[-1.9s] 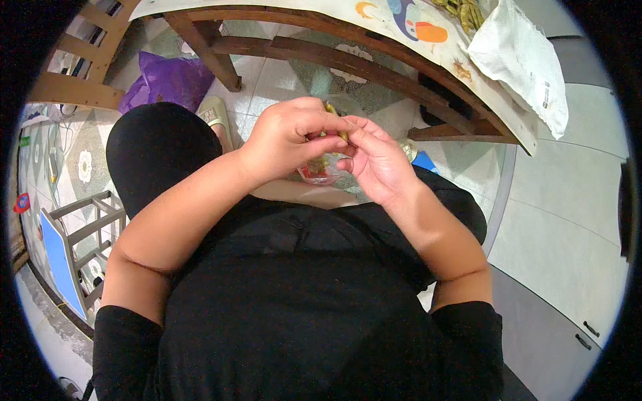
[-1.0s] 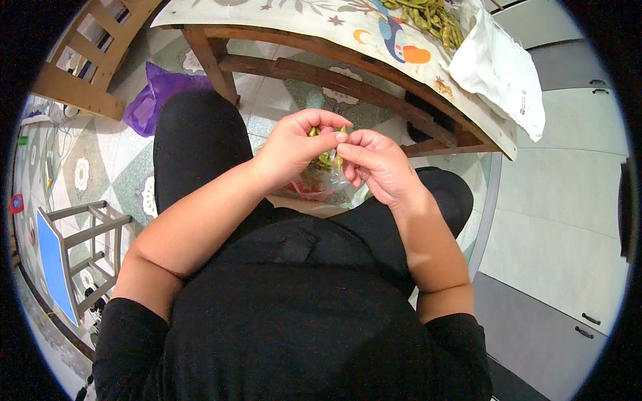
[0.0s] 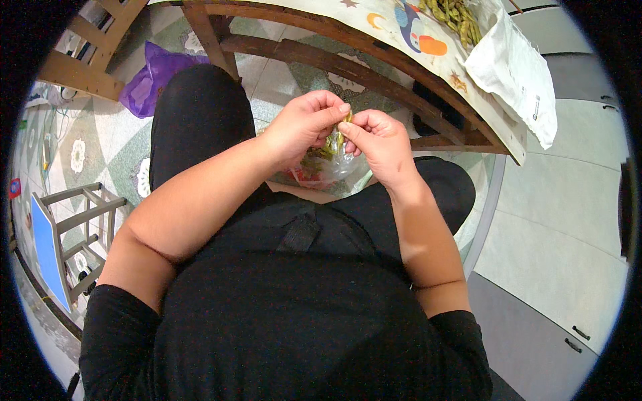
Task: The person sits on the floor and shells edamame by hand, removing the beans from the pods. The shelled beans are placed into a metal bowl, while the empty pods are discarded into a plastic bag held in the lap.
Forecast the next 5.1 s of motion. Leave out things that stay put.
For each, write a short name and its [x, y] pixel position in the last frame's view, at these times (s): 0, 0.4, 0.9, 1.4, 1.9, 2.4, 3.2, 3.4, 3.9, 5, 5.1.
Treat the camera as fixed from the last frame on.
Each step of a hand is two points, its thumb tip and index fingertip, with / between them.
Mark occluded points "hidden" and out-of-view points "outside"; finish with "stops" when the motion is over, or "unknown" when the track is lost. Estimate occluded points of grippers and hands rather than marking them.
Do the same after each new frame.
green edamame pod: [344, 127] [345, 110] [336, 104] [336, 105] [335, 105] [340, 103] [352, 97] hidden hidden hidden hidden
handful of shelled edamame beans: hidden hidden hidden hidden [321, 125] [323, 125] [315, 120] [313, 116] outside hidden hidden
left hand: [345, 106]/[344, 112] [336, 102]/[340, 101] [341, 107]/[336, 110] [334, 101]/[340, 108] [329, 106]/[337, 107] [334, 108]/[339, 109] [316, 100]/[333, 103] [307, 91]/[331, 96] outside [339, 10]/[350, 6] [349, 14]/[361, 11]
right hand: [343, 125]/[347, 131] [347, 110]/[342, 107] [354, 101]/[340, 104] [343, 117]/[341, 121] [345, 113]/[342, 115] [347, 110]/[346, 111] [358, 106]/[361, 99] [354, 115]/[361, 110] [341, 118]/[348, 112] outside outside

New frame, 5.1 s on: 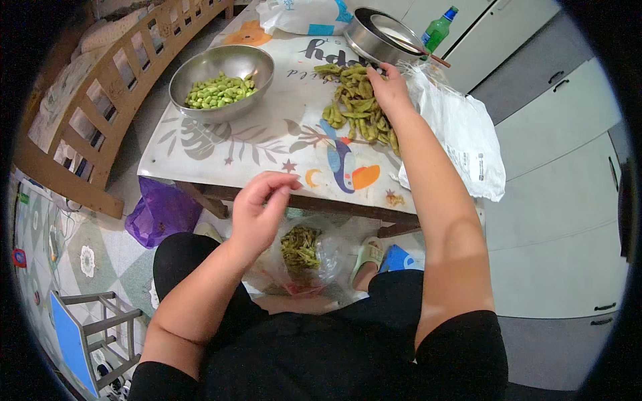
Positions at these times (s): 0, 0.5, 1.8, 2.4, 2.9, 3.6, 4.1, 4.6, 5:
pile of edamame pods: [361, 103] [336, 122] [325, 119] [331, 126] [331, 126] [318, 121] [309, 124] stops
thin dark pod: hidden hidden hidden [350, 99] [358, 202] hidden hidden hidden hidden
left hand: [287, 188]/[295, 181] [314, 192]/[325, 176] [308, 213]/[316, 201] [316, 210]/[323, 196] [288, 193]/[294, 183] [310, 202]/[316, 191] stops
right hand: [371, 73]/[383, 69] [349, 144]/[348, 109] [350, 141]/[339, 124] [363, 92]/[357, 92] [356, 202]/[356, 197] [339, 143]/[329, 131] [341, 126]/[345, 125] [334, 111]/[340, 111] [326, 123]/[335, 119]

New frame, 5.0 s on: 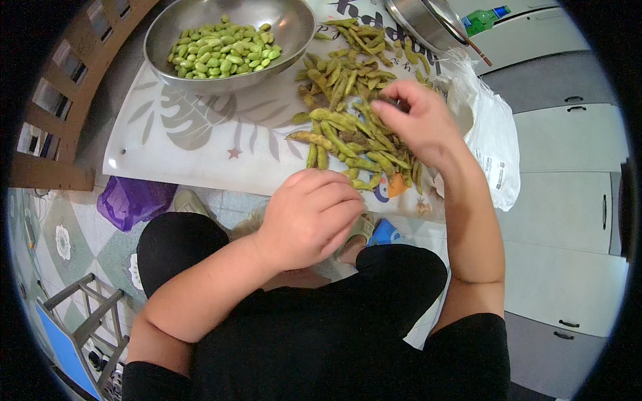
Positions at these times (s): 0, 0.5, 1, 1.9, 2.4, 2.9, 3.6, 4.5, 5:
brown withered pods: [353, 137] [367, 137] [367, 145] hidden hidden hidden hidden hidden hidden
yellowish edamame pod: [311, 138] [311, 138] [315, 137] [355, 184] [363, 211] [344, 221] [351, 223] [359, 213] [358, 204]
left hand: [348, 218]/[359, 205] [343, 212]/[355, 203] [284, 141]/[285, 133] [313, 198]/[324, 184] [356, 220]/[361, 202] [347, 232]/[346, 230] [337, 212]/[346, 222] [358, 225]/[361, 228] [351, 213]/[362, 213]
right hand: [375, 111]/[382, 104] [372, 142]/[378, 133] [382, 144]/[376, 132] [378, 244]/[383, 217] [370, 230]/[366, 217] [351, 241]/[347, 235] [366, 228]/[352, 237] [376, 232]/[369, 238] [371, 224]/[368, 222]

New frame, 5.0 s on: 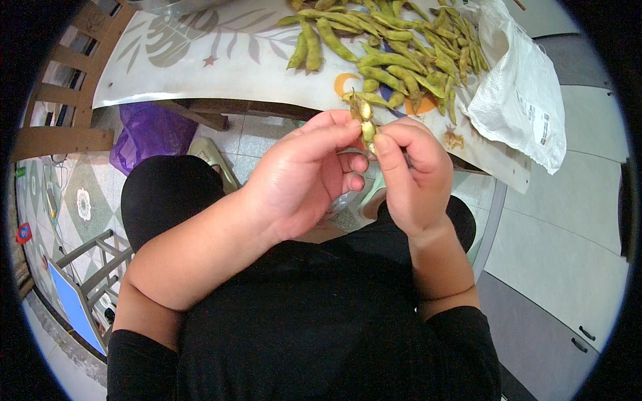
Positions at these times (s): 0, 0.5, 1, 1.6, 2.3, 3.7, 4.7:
yellowish edamame pod: [365, 120] [371, 116] [367, 123] [367, 129] [349, 146] hidden hidden
spotted green edamame pod: hidden hidden hidden hidden hidden [393, 139] [361, 177]
few shelled edamame beans: hidden hidden [355, 153] [348, 164] [342, 175] [315, 164] [314, 157]
left hand: [348, 119]/[364, 123] [352, 126]/[365, 117] [360, 130]/[368, 125] [356, 132]/[359, 132] [337, 164]/[346, 151] [356, 163]/[361, 150] [355, 167]/[357, 160]
right hand: [378, 140]/[375, 137] [381, 134]/[384, 128] [386, 136]/[385, 135] [384, 137]/[387, 119] [365, 168]/[367, 153] [401, 151]/[418, 121] [364, 175]/[353, 176]

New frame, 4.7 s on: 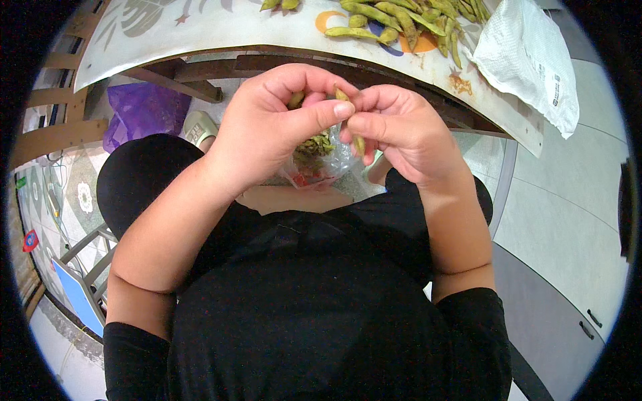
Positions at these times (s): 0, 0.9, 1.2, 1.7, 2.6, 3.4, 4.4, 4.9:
spotted green edamame pod: [351, 120] [347, 128] [343, 127] [354, 111] [354, 102] [345, 94] [357, 83] [359, 138]
few shelled edamame beans: [295, 100] [309, 115] [314, 120] [328, 124] [314, 105] [321, 124] [329, 125] [300, 111]
left hand: [343, 108]/[346, 101] [328, 93]/[337, 105] [329, 90]/[340, 95] [330, 87]/[356, 85] [349, 95]/[350, 100] [330, 91]/[338, 90] [328, 95]/[348, 97] [301, 66]/[315, 97]
right hand: [355, 116]/[343, 121] [350, 116]/[347, 125] [350, 110]/[342, 120] [360, 101]/[355, 106] [362, 94]/[361, 90] [360, 98]/[360, 99] [374, 95]/[383, 86] [406, 130]/[409, 119]

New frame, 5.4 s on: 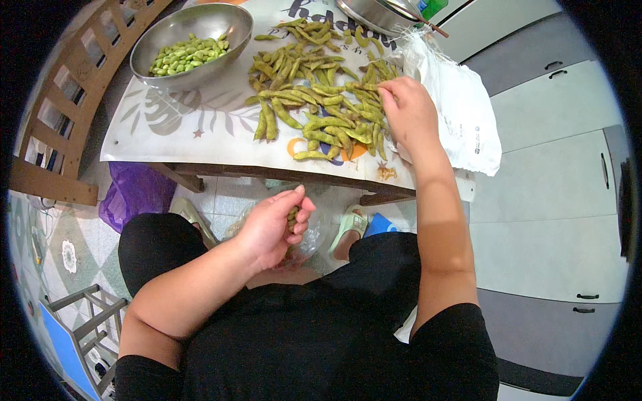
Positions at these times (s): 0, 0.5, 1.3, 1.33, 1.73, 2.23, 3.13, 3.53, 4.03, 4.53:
short brownish edamame pod: hidden [366, 118] [334, 201] [334, 201] [333, 203] [327, 203] [328, 200] [330, 206] [314, 206] [307, 207]
few shelled edamame beans: [293, 216] [293, 214] [293, 210] [293, 210] [288, 210] [289, 203] [286, 209] [290, 210] [295, 211] [268, 203]
left hand: [302, 189]/[305, 209] [303, 195]/[309, 197] [324, 214]/[327, 206] [325, 215]/[328, 206] [316, 213]/[316, 212] [313, 196]/[312, 204] [320, 204]/[317, 196] [319, 211]/[316, 198] [299, 182]/[309, 193] [281, 177]/[295, 186]
right hand: [385, 95]/[387, 92] [366, 129]/[371, 116] [336, 204]/[342, 187] [336, 205]/[341, 187] [331, 208]/[331, 193] [322, 213]/[315, 193] [333, 187]/[329, 195] [328, 189]/[326, 200] [324, 192]/[318, 200] [315, 202]/[306, 201]

